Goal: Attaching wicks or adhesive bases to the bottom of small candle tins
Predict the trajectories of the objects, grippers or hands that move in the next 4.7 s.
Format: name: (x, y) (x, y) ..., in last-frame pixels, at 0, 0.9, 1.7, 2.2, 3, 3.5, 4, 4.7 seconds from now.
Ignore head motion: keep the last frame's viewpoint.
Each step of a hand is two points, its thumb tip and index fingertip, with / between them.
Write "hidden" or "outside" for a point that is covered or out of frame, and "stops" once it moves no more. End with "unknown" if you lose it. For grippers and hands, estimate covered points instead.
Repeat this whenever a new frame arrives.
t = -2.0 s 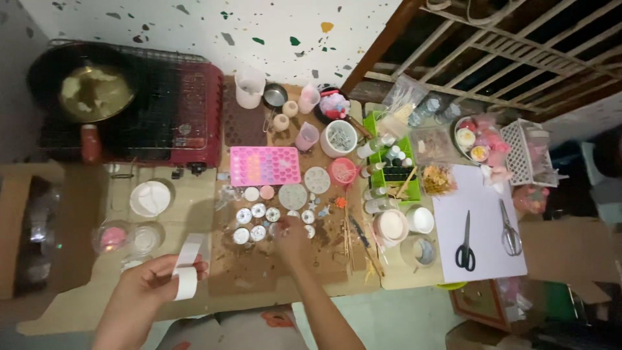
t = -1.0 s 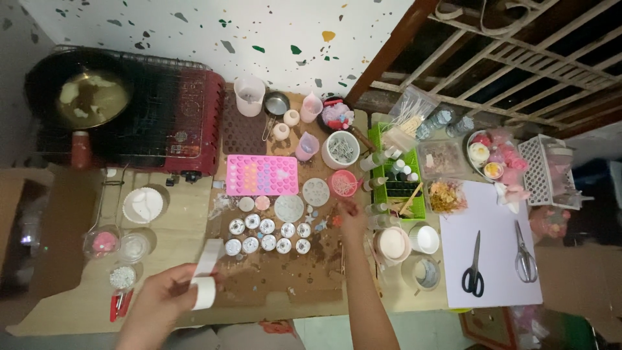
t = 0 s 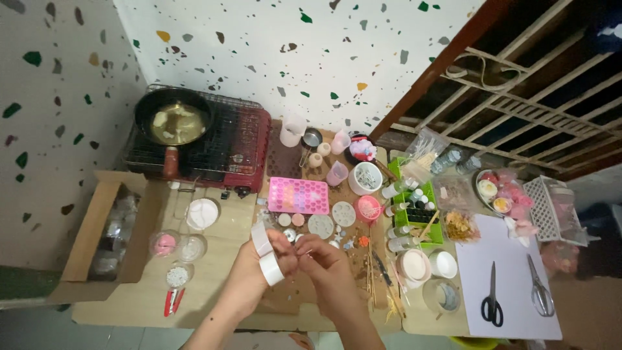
white roll of adhesive dots: (270, 268) (261, 291) (264, 295) (261, 294) (257, 305) (253, 306) (202, 285) (196, 299)
small wick with metal base: (296, 252) (288, 260) (279, 262) (279, 260) (277, 275) (279, 273) (295, 247) hidden
left hand: (293, 263)/(286, 251) (258, 291)/(281, 271) (259, 297)/(284, 271) (258, 296)/(283, 274) (252, 305)/(279, 297) (250, 306)/(276, 296) (202, 287)/(216, 256) (201, 298)/(211, 272)
right hand: (301, 261)/(300, 258) (291, 264)/(290, 261) (285, 269)/(282, 261) (282, 265)/(283, 259) (279, 277)/(281, 277) (286, 275)/(279, 268) (293, 253)/(294, 252) (280, 266)/(277, 263)

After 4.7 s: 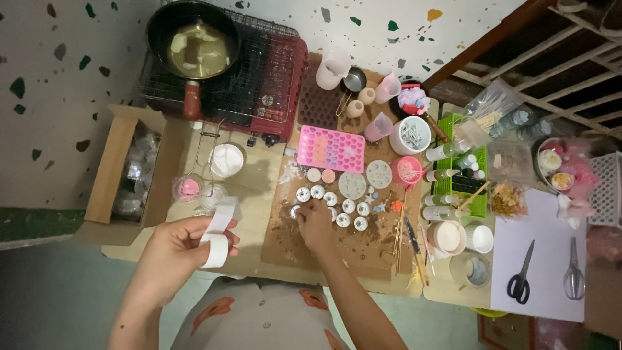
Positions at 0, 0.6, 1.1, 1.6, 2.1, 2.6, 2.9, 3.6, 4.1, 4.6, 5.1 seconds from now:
white roll of adhesive dots: (215, 250) (223, 247) (241, 237) (270, 240) (292, 232) (297, 235) (299, 235) (286, 251) (286, 254) (289, 255) (285, 247)
small wick with metal base: hidden hidden hidden hidden (375, 184) (327, 217) (313, 221) (321, 224) (311, 221) (303, 223) hidden
left hand: (220, 250)/(230, 223) (230, 247)/(240, 223) (245, 243)/(255, 216) (273, 242)/(281, 216) (295, 233)/(308, 208) (296, 233)/(300, 214) (293, 231)/(299, 223) (276, 250)/(294, 221) (277, 253)/(292, 221) (281, 249)/(293, 219) (280, 243)/(296, 206)
right hand: (301, 214)/(297, 211) (299, 214)/(298, 209) (391, 204)/(396, 198) (386, 182)/(391, 185) (383, 196)/(381, 178) (334, 229)/(330, 222) (316, 234)/(311, 223) (333, 228)/(322, 223) (321, 230)/(314, 220) (307, 233)/(309, 224) (305, 227)/(304, 225)

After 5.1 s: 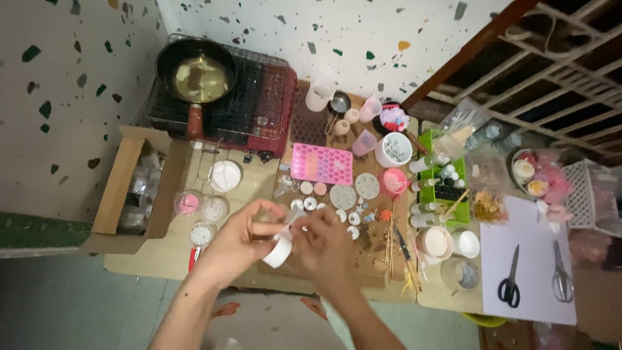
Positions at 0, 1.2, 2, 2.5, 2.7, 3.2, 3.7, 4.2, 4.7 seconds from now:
white roll of adhesive dots: (278, 251) (302, 265) (330, 281) (319, 288) (313, 295) (308, 301) (306, 299) (292, 291) (236, 300)
small wick with metal base: hidden hidden hidden hidden hidden (333, 293) (338, 290) (348, 263) (319, 228)
left hand: (274, 247)/(287, 212) (293, 263)/(318, 207) (326, 274)/(362, 234) (317, 282)/(354, 241) (310, 286)/(355, 248) (306, 293)/(347, 262) (307, 294)/(338, 247) (291, 284)/(318, 251) (226, 298)/(253, 260)
right hand: (296, 231)/(295, 230) (316, 254)/(314, 246) (350, 266)/(347, 262) (341, 272)/(341, 276) (339, 280)/(337, 282) (335, 286)/(328, 288) (335, 277)/(339, 278) (343, 247)/(343, 250) (322, 232)/(321, 229)

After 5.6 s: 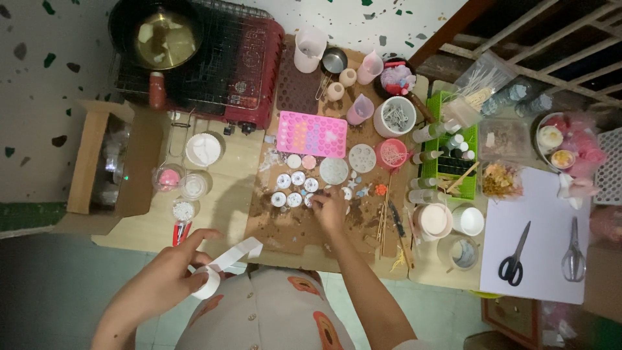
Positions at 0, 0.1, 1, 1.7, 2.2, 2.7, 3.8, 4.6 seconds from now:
white roll of adhesive dots: (205, 283) (206, 283) (247, 260) (306, 260) (356, 214) hidden hidden hidden
strip of white backing paper: hidden hidden hidden hidden (413, 288) hidden (585, 282) hidden
left hand: (198, 279)/(222, 240) (197, 280)/(224, 240) (244, 261)/(254, 254) (303, 258)/(308, 259) (352, 215)/(357, 205) (254, 43)/(241, 46) (584, 292)/(588, 284) outside/(607, 254)
right hand: (313, 204)/(312, 200) (313, 204)/(312, 199) (320, 197)/(322, 190) (331, 256)/(324, 249) (421, 280)/(427, 283) (493, 265)/(483, 258) (578, 288)/(565, 271) outside

